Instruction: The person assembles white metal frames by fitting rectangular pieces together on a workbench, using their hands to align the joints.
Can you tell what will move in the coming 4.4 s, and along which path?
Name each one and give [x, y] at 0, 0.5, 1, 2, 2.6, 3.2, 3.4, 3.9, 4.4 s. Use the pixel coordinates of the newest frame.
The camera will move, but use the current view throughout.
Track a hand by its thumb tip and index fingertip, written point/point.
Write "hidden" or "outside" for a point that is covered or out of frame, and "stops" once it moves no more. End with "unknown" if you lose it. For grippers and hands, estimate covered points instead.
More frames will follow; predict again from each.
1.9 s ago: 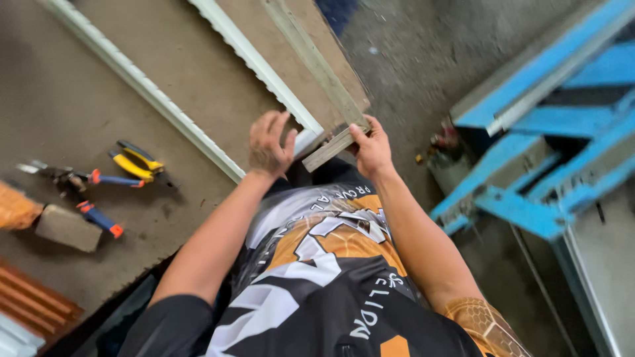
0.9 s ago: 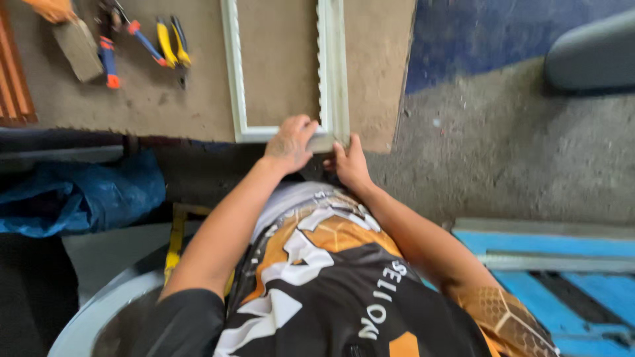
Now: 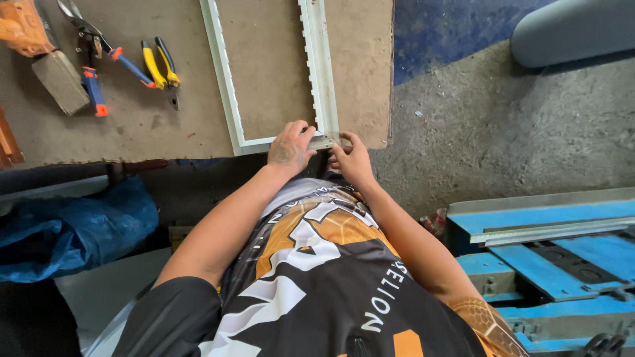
white rectangular metal frame: [263, 52] [253, 60] [272, 63] [291, 74] [288, 60] [298, 4] outside outside outside
L-shaped metal try square: [325, 75] [295, 73] [232, 96] [242, 97] [242, 86] [211, 72] [220, 68] hidden hidden
left hand: [313, 156]/[313, 131] [318, 129]/[308, 123] [246, 139]/[247, 129] [254, 131]/[237, 106] [247, 131]/[247, 125] [220, 120]/[211, 112] [236, 115]/[217, 97] [337, 97]/[323, 43] [350, 111]/[339, 59]
right hand: [334, 147]/[340, 133] [308, 166]/[315, 160] [279, 168]/[267, 153] [287, 161]/[279, 135] [294, 158]/[294, 135] [331, 124]/[321, 112] [352, 97]/[343, 83] outside outside

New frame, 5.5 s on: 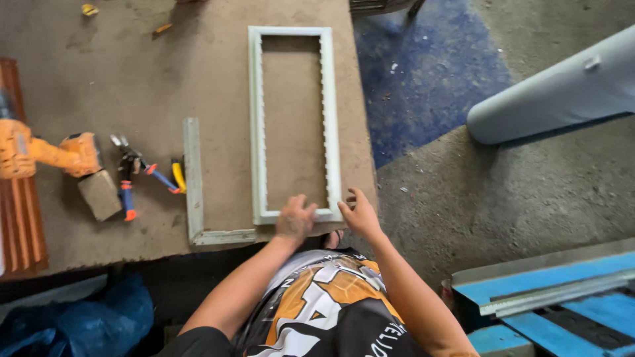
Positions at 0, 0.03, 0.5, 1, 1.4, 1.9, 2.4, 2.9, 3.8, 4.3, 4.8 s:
white rectangular metal frame: [294, 124] [293, 127] [300, 125] [322, 132] [322, 132] [312, 129] [320, 145] [321, 143] [310, 150] [317, 161] [319, 159]
L-shaped metal try square: [195, 183] [195, 183] [195, 183] [258, 158] [393, 158] [381, 164] [377, 166] [377, 164] [283, 169] [275, 181] [275, 179]
left hand: [314, 215]/[315, 208] [316, 216]/[317, 210] [214, 215]/[182, 205] [273, 215]/[266, 201] [355, 200]/[358, 189] [357, 203]/[368, 187] [361, 222]/[364, 198] [353, 222]/[359, 199] [283, 210]/[282, 191] [281, 213]/[271, 197] [278, 216]/[275, 197]
right hand: [342, 205]/[352, 191] [337, 205]/[348, 191] [331, 208]/[342, 189] [302, 248]/[308, 215] [405, 212]/[415, 199] [384, 217]/[396, 204] [372, 213]/[383, 200] [373, 216]/[384, 201] [314, 242]/[308, 223] [311, 234]/[305, 217] [315, 233]/[312, 211]

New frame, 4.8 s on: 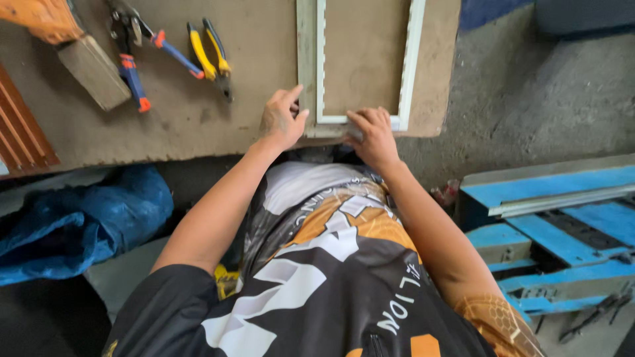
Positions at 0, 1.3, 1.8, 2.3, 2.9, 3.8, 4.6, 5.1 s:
white rectangular metal frame: [365, 40] [362, 43] [366, 38] [369, 43] outside outside outside [404, 2]
L-shaped metal try square: [307, 61] [301, 50] [308, 49] [308, 49] [319, 45] [282, 57] [140, 37] [263, 72]
left hand: [305, 112]/[302, 87] [341, 54]/[322, 12] [349, 78]/[346, 39] [345, 85]/[346, 46] [333, 107]/[310, 86] [271, 108]/[269, 103] [162, 90]/[162, 84] [350, 110]/[338, 95]
right hand: [347, 138]/[348, 111] [359, 129]/[370, 102] [358, 130]/[359, 108] [348, 137]/[350, 114] [402, 114]/[419, 91] [401, 121]/[415, 95] [405, 118]/[424, 98] [420, 117]/[437, 100]

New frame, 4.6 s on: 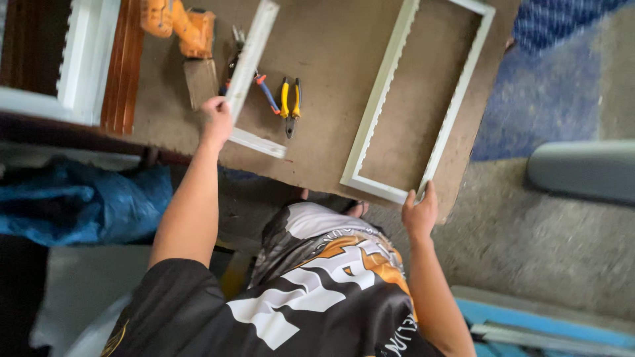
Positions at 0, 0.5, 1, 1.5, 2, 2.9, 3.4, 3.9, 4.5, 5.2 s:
white rectangular metal frame: [419, 97] [435, 109] [416, 134] [405, 150] [403, 154] [408, 141] [419, 131] [406, 150] stops
L-shaped metal try square: [248, 64] [323, 108] stops
left hand: [231, 104]/[232, 100] [372, 170]/[365, 156] [365, 174]/[359, 172] [363, 178]/[355, 175] [363, 179]/[354, 175] [363, 183]/[354, 180] [361, 187]/[353, 181] [365, 179]/[356, 176] [372, 167]/[363, 166] [370, 168]/[360, 166]
right hand: [412, 192]/[431, 181] [423, 196]/[440, 187] [429, 197]/[429, 194] [422, 199]/[424, 200] [420, 200]/[422, 202] [416, 202]/[424, 198] [433, 208]/[440, 201] [424, 204]/[424, 202] [426, 188]/[429, 190] [424, 189]/[428, 190]

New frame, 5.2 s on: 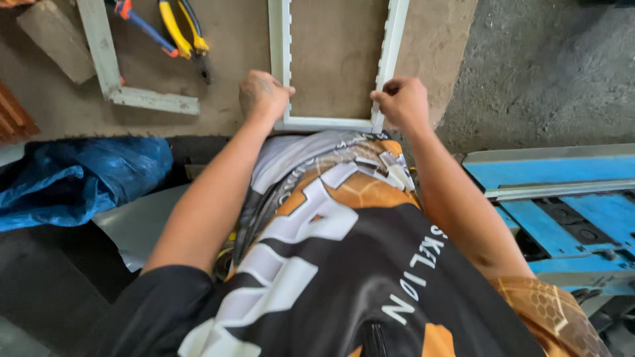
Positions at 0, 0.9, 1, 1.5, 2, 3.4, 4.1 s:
white rectangular metal frame: [335, 42] [336, 38] [337, 35] [337, 34] [339, 37] [343, 37] [343, 27]
left hand: [292, 87]/[279, 87] [294, 79]/[281, 78] [294, 77]/[282, 78] [297, 72]/[281, 73] [297, 69]/[278, 70] [302, 64]/[285, 65] [304, 62]/[287, 62]
right hand: [375, 92]/[383, 92] [376, 82]/[387, 79] [376, 81]/[387, 79] [380, 76]/[387, 78] [377, 75]/[389, 75] [384, 67]/[392, 71] [386, 61]/[394, 66]

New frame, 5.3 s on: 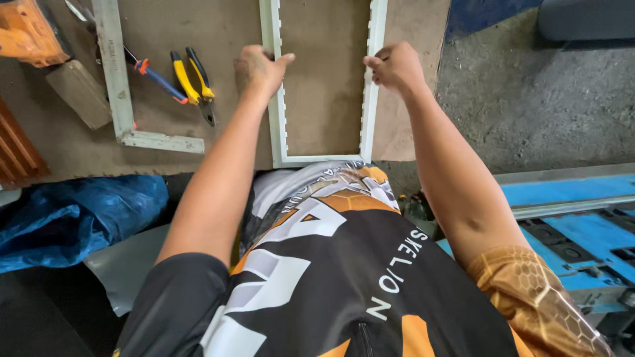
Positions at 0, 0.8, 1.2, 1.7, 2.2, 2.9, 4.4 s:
left hand: [291, 62]/[270, 64] [290, 61]/[273, 60] [288, 53]/[270, 52] [289, 53]/[276, 55] [289, 45]/[272, 47] [288, 42]/[268, 39] [284, 30]/[264, 21]
right hand: [366, 63]/[374, 70] [366, 64]/[381, 64] [365, 57]/[377, 62] [367, 60]/[383, 53] [367, 48]/[379, 52] [369, 47]/[381, 48] [369, 36]/[385, 48]

